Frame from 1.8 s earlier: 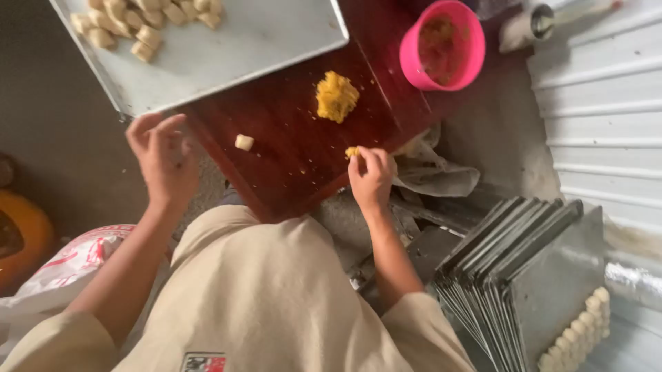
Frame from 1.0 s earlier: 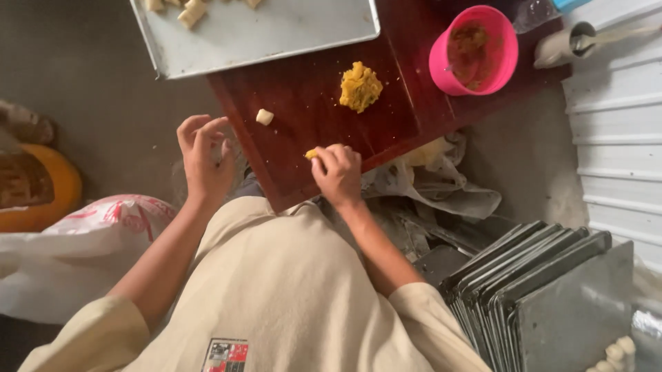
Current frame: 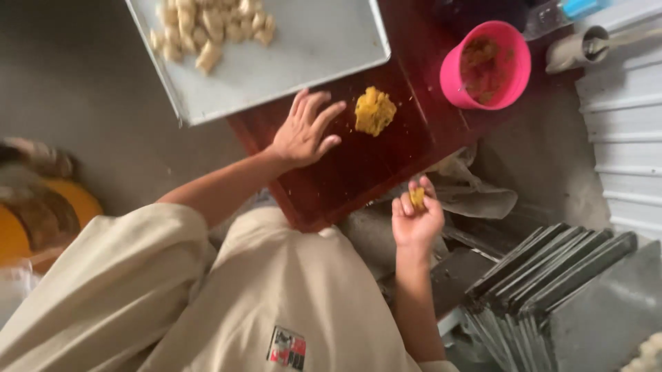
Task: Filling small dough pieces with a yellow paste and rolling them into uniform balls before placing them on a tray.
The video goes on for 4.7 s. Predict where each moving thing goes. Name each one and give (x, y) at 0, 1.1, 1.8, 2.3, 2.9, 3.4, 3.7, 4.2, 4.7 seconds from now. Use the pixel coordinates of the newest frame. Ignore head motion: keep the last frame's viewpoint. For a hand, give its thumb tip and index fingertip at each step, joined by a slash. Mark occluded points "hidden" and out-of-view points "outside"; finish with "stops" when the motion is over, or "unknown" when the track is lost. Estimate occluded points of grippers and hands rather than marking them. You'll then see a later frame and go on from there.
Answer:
small pale dough piece: hidden (323, 156) (361, 162) (372, 180) (410, 222) (393, 195) (364, 170) (383, 200) (420, 234)
pinch of yellow paste: (417, 196) (359, 177) (358, 165) (367, 182) (401, 218) hidden hidden hidden hidden
left hand: (338, 140)/(338, 101) (315, 146)/(315, 139) (353, 161)/(354, 151) (368, 177)/(372, 169) (396, 231)/(417, 209) (385, 207)/(390, 191) (358, 183)/(360, 173) (378, 206)/(377, 196) (406, 225)/(408, 222)
right hand: (428, 196)/(424, 182) (362, 184)/(363, 166) (367, 171)/(371, 160) (380, 178)/(384, 177) (411, 212)/(411, 206) (389, 208)/(395, 192) (365, 186)/(371, 171) (414, 200)/(422, 176) (427, 223)/(422, 209)

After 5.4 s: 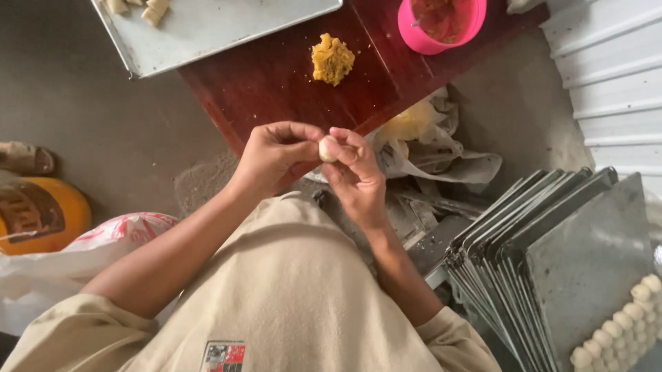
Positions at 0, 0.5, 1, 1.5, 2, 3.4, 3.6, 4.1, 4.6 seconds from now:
small pale dough piece: (328, 149) (323, 144) (393, 216) (491, 275) (583, 294) hidden hidden hidden hidden
small pale dough piece: (151, 16) (151, 16) (151, 16) (151, 16) (151, 16) (151, 16) (151, 16) (151, 16) (187, 102)
left hand: (317, 145)/(319, 143) (319, 133)/(328, 136) (381, 210)/(388, 205) (442, 232)/(442, 207) (457, 231)/(458, 213) (205, 114)/(208, 101) (129, 85)/(132, 73) (99, 37)/(76, 4) (173, 96)/(165, 80)
right hand: (325, 168)/(327, 146) (323, 157)/(327, 133) (394, 221)/(400, 204) (430, 252)/(460, 236) (578, 289)/(594, 300) (316, 75)/(328, 62) (304, 71)/(314, 64) (299, 83)/(308, 61) (337, 76)/(330, 76)

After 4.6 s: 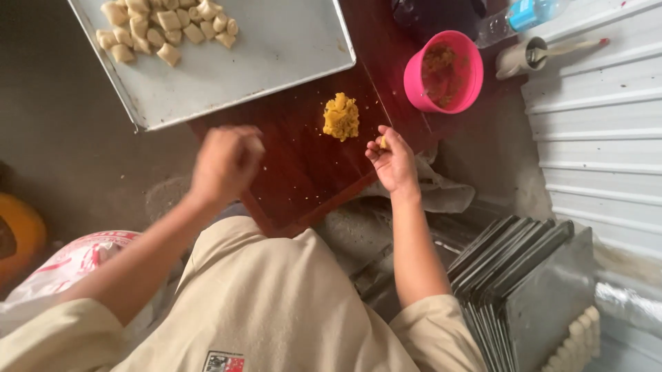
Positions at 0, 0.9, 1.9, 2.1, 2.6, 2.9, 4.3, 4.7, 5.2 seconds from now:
small pale dough piece: (253, 147) hidden (301, 165) (306, 163) (350, 179) (359, 188) (383, 206) (362, 187) (414, 247)
pinch of yellow paste: (383, 143) (384, 157) (409, 190) (394, 191) (350, 179) (360, 187) (379, 203) hidden hidden
left hand: (255, 150)/(254, 138) (311, 153)/(313, 129) (297, 133)/(301, 118) (303, 160)/(298, 153) (340, 174)/(341, 164) (352, 193)/(356, 177) (372, 213)/(379, 184) (353, 196)/(355, 191) (404, 249)/(407, 241)
right hand: (390, 132)/(382, 129) (385, 143)/(386, 134) (412, 191)/(411, 180) (398, 196)/(401, 178) (357, 184)/(359, 174) (363, 192)/(365, 174) (384, 217)/(388, 197) (366, 199)/(368, 192) (429, 248)/(443, 230)

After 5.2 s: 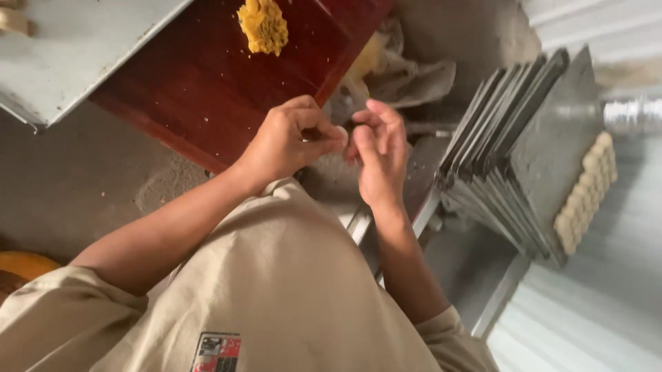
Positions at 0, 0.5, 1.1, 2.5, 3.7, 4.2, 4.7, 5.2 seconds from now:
small pale dough piece: (340, 136) (362, 145) (378, 122) (570, 158) hidden hidden hidden hidden
left hand: (336, 145)/(334, 134) (336, 142)/(336, 136) (345, 115)/(343, 110) (392, 134)/(388, 117) outside (171, 97)/(121, 51) (205, 64)/(156, 21) (186, 81)/(140, 32)
right hand: (363, 131)/(374, 104) (356, 145)/(348, 126) (357, 138)/(368, 104) (546, 156)/(557, 158) (421, 112)/(434, 91) (401, 116)/(409, 92) (452, 127)/(459, 108) (288, 96)/(285, 72)

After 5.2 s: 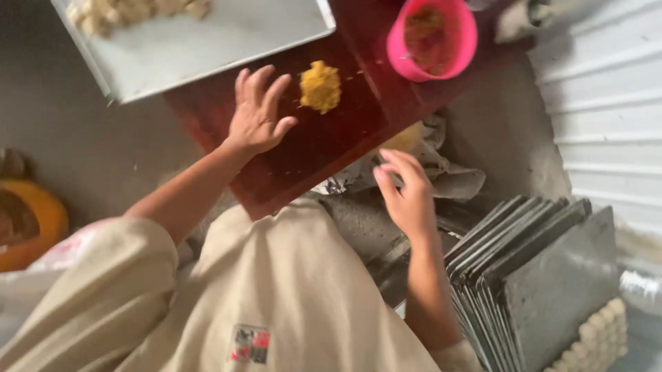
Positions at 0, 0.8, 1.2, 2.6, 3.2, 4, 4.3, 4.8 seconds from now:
small pale dough piece: hidden (224, 125) (215, 121) (249, 109) (281, 150) (296, 171) (271, 154) (263, 162)
pinch of yellow paste: hidden hidden (340, 92) (246, 121) (278, 156) (295, 177) (273, 160) hidden
left hand: (295, 120)/(284, 76) (226, 123)/(217, 115) (212, 118)/(211, 107) (235, 114)/(251, 104) (270, 150)/(280, 139) (288, 184)/(287, 167) (268, 163)/(269, 133) (261, 160)/(264, 152)
right hand: (378, 172)/(385, 152) (293, 86)/(299, 74) (349, 85)/(345, 82) (251, 126)/(258, 110) (287, 155)/(289, 144) (304, 170)/(302, 164) (273, 169)/(275, 148) (277, 163)/(288, 128)

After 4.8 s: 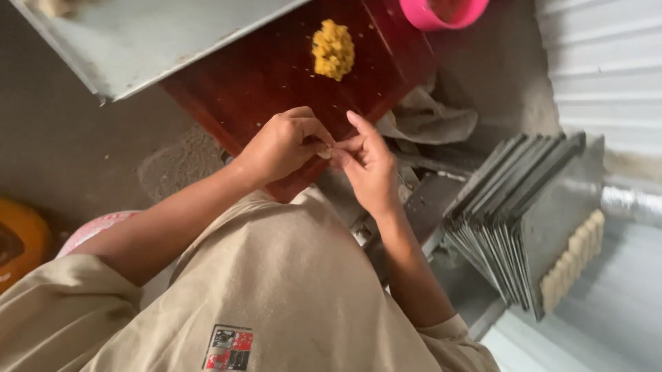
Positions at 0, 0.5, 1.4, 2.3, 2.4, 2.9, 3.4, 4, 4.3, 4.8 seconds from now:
small pale dough piece: (326, 152) (355, 160) (388, 183) (320, 123) (327, 125) (531, 227) (548, 240) hidden hidden hidden
left hand: (326, 151)/(328, 142) (351, 164)/(353, 155) (377, 178)/(369, 146) (259, 111)/(243, 76) (290, 128)/(296, 101) (330, 142)/(338, 127) (340, 159)/(344, 146) (358, 157)/(365, 139) (297, 153)/(299, 135) (147, 95)/(141, 72)
right hand: (338, 151)/(350, 116) (376, 162)/(372, 144) (382, 192)/(389, 174) (314, 134)/(324, 113) (320, 133)/(330, 111) (522, 226)/(543, 228) (540, 239)/(551, 243) (586, 238)/(616, 244) (396, 120)/(401, 105) (326, 45)/(327, 33)

